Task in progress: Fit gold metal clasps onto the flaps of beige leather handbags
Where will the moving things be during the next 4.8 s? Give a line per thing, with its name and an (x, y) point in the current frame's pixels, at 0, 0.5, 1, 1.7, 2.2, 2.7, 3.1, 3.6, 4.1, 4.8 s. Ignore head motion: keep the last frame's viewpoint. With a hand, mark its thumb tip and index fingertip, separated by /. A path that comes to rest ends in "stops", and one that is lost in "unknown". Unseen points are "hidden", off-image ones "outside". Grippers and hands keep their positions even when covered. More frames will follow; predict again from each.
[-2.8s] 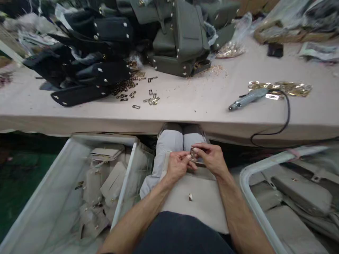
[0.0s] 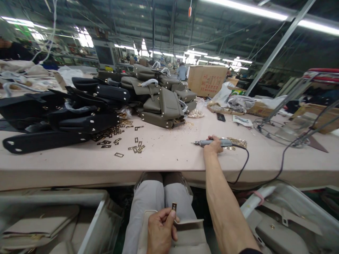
grey corded electric screwdriver: (213, 143) (214, 143) (214, 143) (214, 144) (214, 144) (223, 154) (213, 194) (205, 199) (196, 207) (191, 200)
beige leather handbag: (183, 240) (184, 235) (185, 235) (184, 237) (183, 239) outside outside outside outside outside
left hand: (177, 209)/(178, 218) (177, 208)/(179, 217) (179, 208)/(180, 217) (179, 208)/(180, 218) (178, 209)/(180, 219) (176, 210)/(179, 219) (176, 212)/(180, 221) (176, 213)/(179, 225) (175, 215)/(179, 226) (177, 217)/(179, 230)
right hand: (214, 137)/(217, 140) (213, 137)/(216, 139) (213, 136)/(216, 139) (214, 137)/(217, 140) (214, 137)/(217, 141) (222, 146)/(224, 147) (205, 181)/(211, 182) (196, 184)/(201, 186) (179, 198)/(184, 197) (174, 202)/(180, 202)

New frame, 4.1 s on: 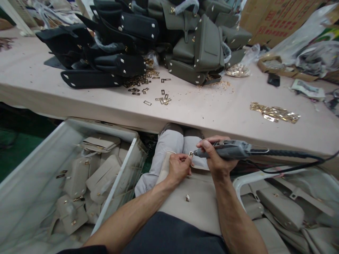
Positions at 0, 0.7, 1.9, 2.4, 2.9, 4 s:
grey corded electric screwdriver: (225, 150) (218, 146) (248, 106) stops
beige leather handbag: (191, 196) (192, 193) (195, 177) (196, 167) (199, 166) (196, 168)
left hand: (193, 157)/(194, 165) (195, 158)/(194, 167) (194, 154)/(193, 161) (192, 150)/(192, 156) stops
right hand: (206, 141)/(210, 143) (198, 144)/(203, 147) (252, 97)/(256, 102) (252, 97)/(255, 101) (252, 93)/(253, 99) (252, 97)/(255, 101)

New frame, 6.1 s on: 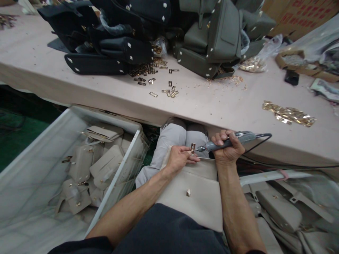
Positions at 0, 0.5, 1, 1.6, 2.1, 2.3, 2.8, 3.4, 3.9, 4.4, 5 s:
grey corded electric screwdriver: (226, 142) (226, 142) (227, 142) (227, 142) (227, 142) (227, 142) (230, 140) (218, 136) (217, 136) (229, 153) (227, 152)
left hand: (193, 152)/(195, 152) (193, 152)/(196, 152) (197, 153)/(197, 153) (199, 153)/(198, 153) (197, 153)/(198, 154) (197, 153)/(198, 154) (196, 153)/(199, 154) (196, 156)/(199, 157) stops
right hand: (232, 136)/(229, 136) (231, 136)/(229, 137) (233, 136)/(230, 137) (232, 136)/(230, 137) (233, 136)/(230, 137) (233, 137)/(230, 137) (229, 134)/(228, 136) (198, 134)/(203, 134) (197, 132)/(201, 134) (206, 147)/(210, 149) (205, 144)/(211, 149)

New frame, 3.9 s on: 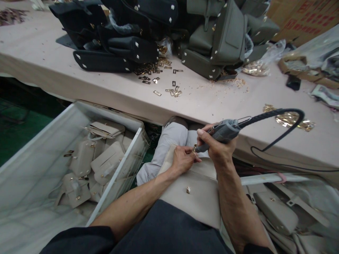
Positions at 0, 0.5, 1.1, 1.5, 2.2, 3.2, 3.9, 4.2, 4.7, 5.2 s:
grey corded electric screwdriver: (218, 135) (229, 151) (228, 150) (229, 149) (228, 150) (233, 156) (252, 160) (252, 158) (245, 158) (242, 157)
right hand: (199, 130)/(203, 132) (207, 144)/(211, 146) (207, 141)/(212, 147) (209, 140)/(215, 146) (207, 141)/(212, 146) (216, 146)/(219, 148) (246, 147)/(248, 149) (244, 146)/(247, 148) (240, 146)/(241, 147) (234, 146)/(234, 148)

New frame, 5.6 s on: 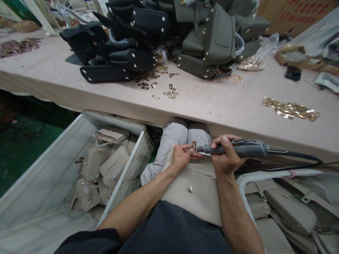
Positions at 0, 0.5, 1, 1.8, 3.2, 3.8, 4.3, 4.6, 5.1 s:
grey corded electric screwdriver: (234, 148) (233, 149) (230, 149) (228, 148) (254, 155) (276, 132) (269, 108) (256, 107) (250, 106)
beige leather handbag: (193, 188) (194, 187) (194, 188) (193, 188) (196, 188) (196, 188) (195, 187) (194, 187) (194, 180)
right hand: (224, 138)/(225, 141) (219, 139)/(222, 142) (213, 139)/(216, 142) (210, 139)/(214, 143) (240, 142)/(243, 145) (269, 121)/(272, 124) (266, 101)/(270, 102) (252, 102)/(268, 102) (253, 111)/(260, 111)

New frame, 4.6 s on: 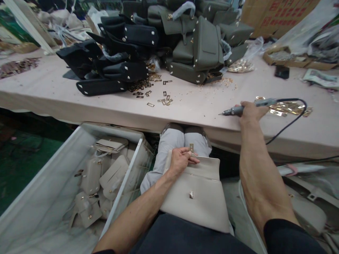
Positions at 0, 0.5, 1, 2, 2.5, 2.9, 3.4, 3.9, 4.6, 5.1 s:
grey corded electric screwdriver: (249, 107) (243, 107) (243, 107) (243, 107) (243, 107) (244, 106) (250, 106) (257, 108) (235, 132) (222, 134)
beige leather handbag: (194, 193) (194, 185) (193, 187) (192, 189) (198, 169) (199, 168) (203, 167) (204, 168) (195, 192) (194, 191)
right hand: (245, 102)/(260, 102) (245, 111)/(252, 111) (192, 149)/(193, 151) (197, 146)/(197, 149) (239, 98)/(247, 95) (241, 101)/(251, 101) (260, 96)/(253, 99) (274, 105)/(265, 102) (230, 122)/(234, 124) (210, 128)/(214, 130)

